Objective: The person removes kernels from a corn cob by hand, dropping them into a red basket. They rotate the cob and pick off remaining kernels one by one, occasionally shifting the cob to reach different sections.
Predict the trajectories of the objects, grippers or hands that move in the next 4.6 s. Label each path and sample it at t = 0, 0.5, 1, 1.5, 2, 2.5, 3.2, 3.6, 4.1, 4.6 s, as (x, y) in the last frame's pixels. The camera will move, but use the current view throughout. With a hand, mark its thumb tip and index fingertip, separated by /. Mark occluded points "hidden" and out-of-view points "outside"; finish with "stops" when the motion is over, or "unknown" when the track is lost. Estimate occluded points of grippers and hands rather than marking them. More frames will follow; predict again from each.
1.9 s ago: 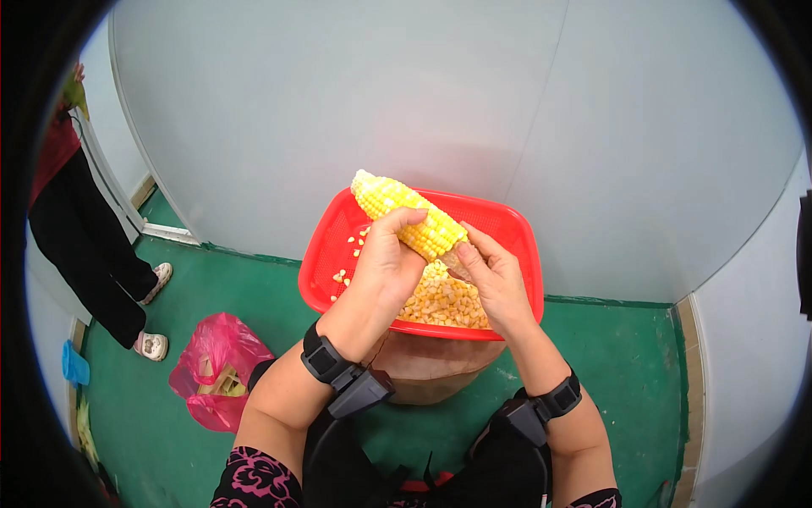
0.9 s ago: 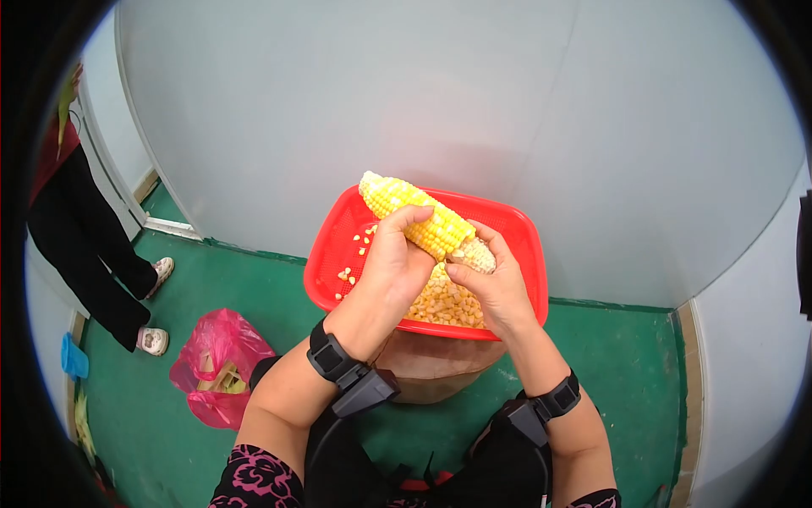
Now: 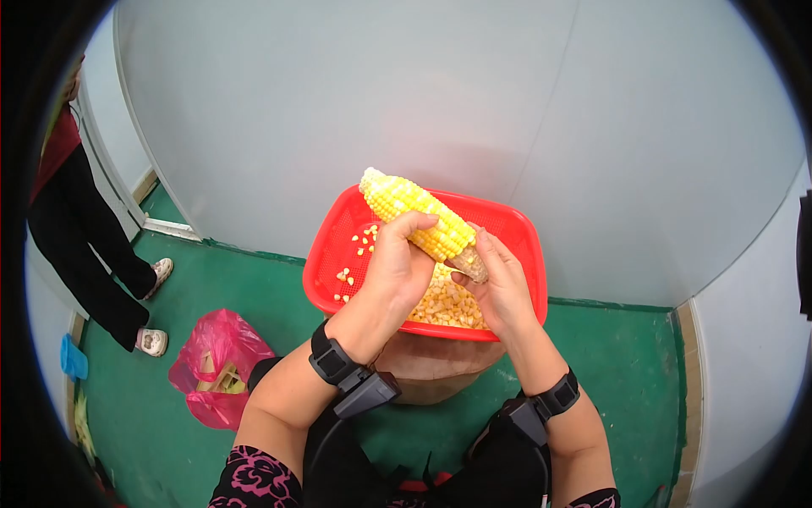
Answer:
yellow corn cob: (422, 222) (414, 221) (425, 217) (420, 222) (424, 216) (421, 221) (422, 223) (431, 230) (423, 235) (425, 239)
left hand: (428, 215)/(423, 197) (417, 214)/(414, 197) (431, 220)/(429, 193) (425, 224)/(423, 199) (428, 221)/(428, 193) (421, 218)/(421, 196) (414, 226)/(418, 194) (420, 208)/(428, 197) (425, 209)/(422, 204) (431, 213)/(428, 210)
right hand: (482, 233)/(464, 225) (453, 256)/(458, 227) (490, 227)/(461, 232) (487, 233)/(458, 240) (476, 244)/(469, 232) (475, 241)/(463, 232) (497, 225)/(461, 236) (493, 236)/(469, 248) (465, 251)/(471, 233) (489, 249)/(477, 237)

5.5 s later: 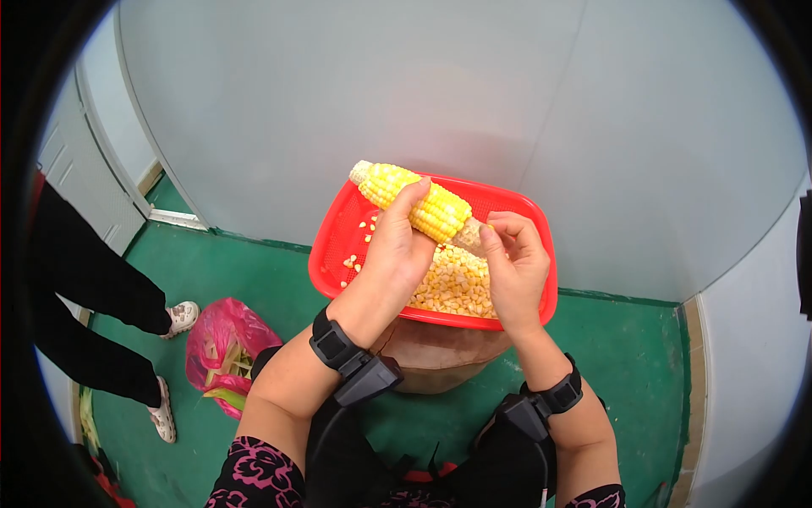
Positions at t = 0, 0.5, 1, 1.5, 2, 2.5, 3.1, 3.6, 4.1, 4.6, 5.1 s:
left hand: (425, 181)/(416, 177) (433, 186)/(429, 176) (431, 188)/(427, 178) (426, 184)/(422, 176) (429, 194)/(428, 178) (426, 196)/(429, 177) (433, 203)/(437, 182) (425, 201)/(429, 177) (423, 193)/(422, 175) (425, 188)/(424, 173) (416, 196)/(422, 168)
right hand: (484, 231)/(490, 225) (479, 222)/(471, 207) (484, 223)/(468, 211) (474, 232)/(470, 220) (479, 222)/(462, 218) (496, 220)/(471, 214) (489, 220)/(465, 217) (491, 215)/(463, 212) (471, 234)/(469, 223) (473, 235)/(476, 229) (490, 220)/(481, 221)

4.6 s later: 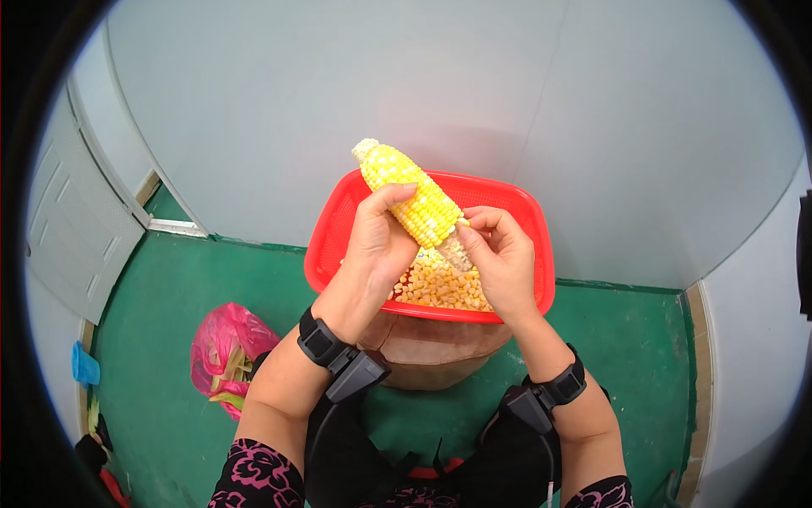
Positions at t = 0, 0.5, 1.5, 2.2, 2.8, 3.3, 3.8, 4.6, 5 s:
yellow corn cob: (411, 201) (417, 203) (414, 205) (416, 210) (406, 207) (416, 212) stops
right hand: (464, 229)/(467, 222) (481, 213)/(472, 214) (472, 214)/(446, 219) (478, 219)/(456, 218) (475, 223)/(476, 221) (456, 221)/(443, 227) (461, 217)/(445, 216) (463, 221)/(447, 223) (457, 217)/(439, 226)

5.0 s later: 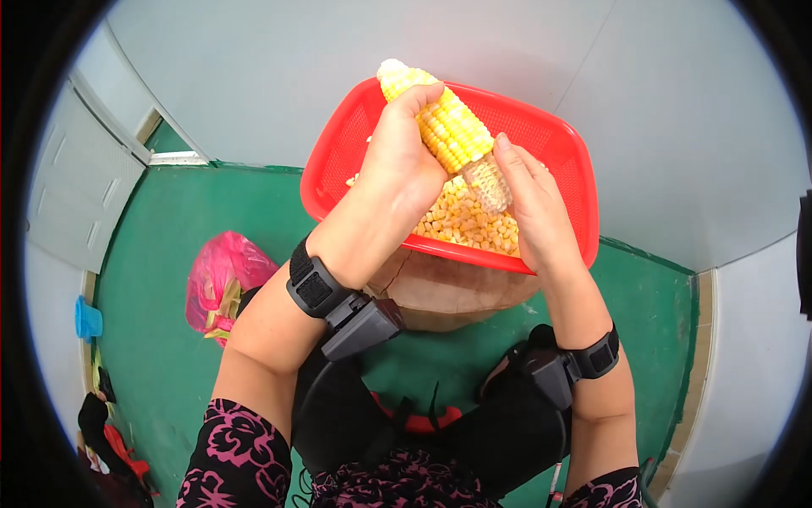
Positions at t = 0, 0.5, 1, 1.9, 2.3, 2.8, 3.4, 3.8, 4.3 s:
left hand: (438, 83)/(441, 86) (458, 89)/(448, 87) (453, 94)/(451, 96) (446, 88)/(437, 87) (447, 93)/(447, 89) (441, 94)/(447, 94) (450, 98)/(459, 99) (449, 92)/(447, 95) (453, 96)/(443, 90)
right hand: (504, 136)/(475, 146) (502, 141)/(476, 147) (511, 155)/(488, 154) (510, 146)/(507, 134) (496, 152)/(478, 140) (516, 143)/(496, 138) (500, 153)/(484, 151) (507, 148)/(496, 149) (509, 155)/(506, 149)

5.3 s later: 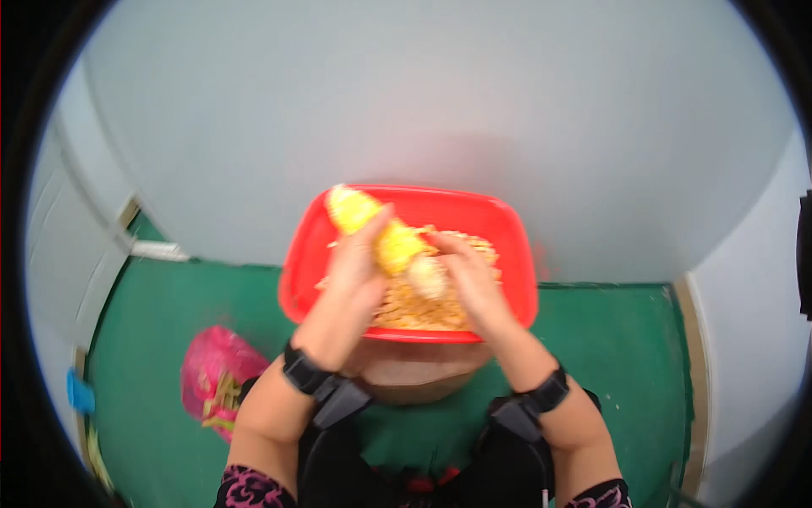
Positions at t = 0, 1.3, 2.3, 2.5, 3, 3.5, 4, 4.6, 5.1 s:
yellow corn cob: (384, 237) hidden (470, 204) (457, 211) (469, 222) (482, 235) (440, 234) (413, 228) (394, 224)
left hand: (386, 208)/(383, 206) (448, 199)/(464, 195) unknown
right hand: (443, 260)/(431, 236) (443, 196)/(467, 169) (471, 209)/(484, 173) (451, 244)/(480, 197) (440, 246)/(475, 204) (443, 253)/(471, 215) (408, 243)/(436, 197) (379, 240)/(397, 201) (391, 257)/(404, 220)

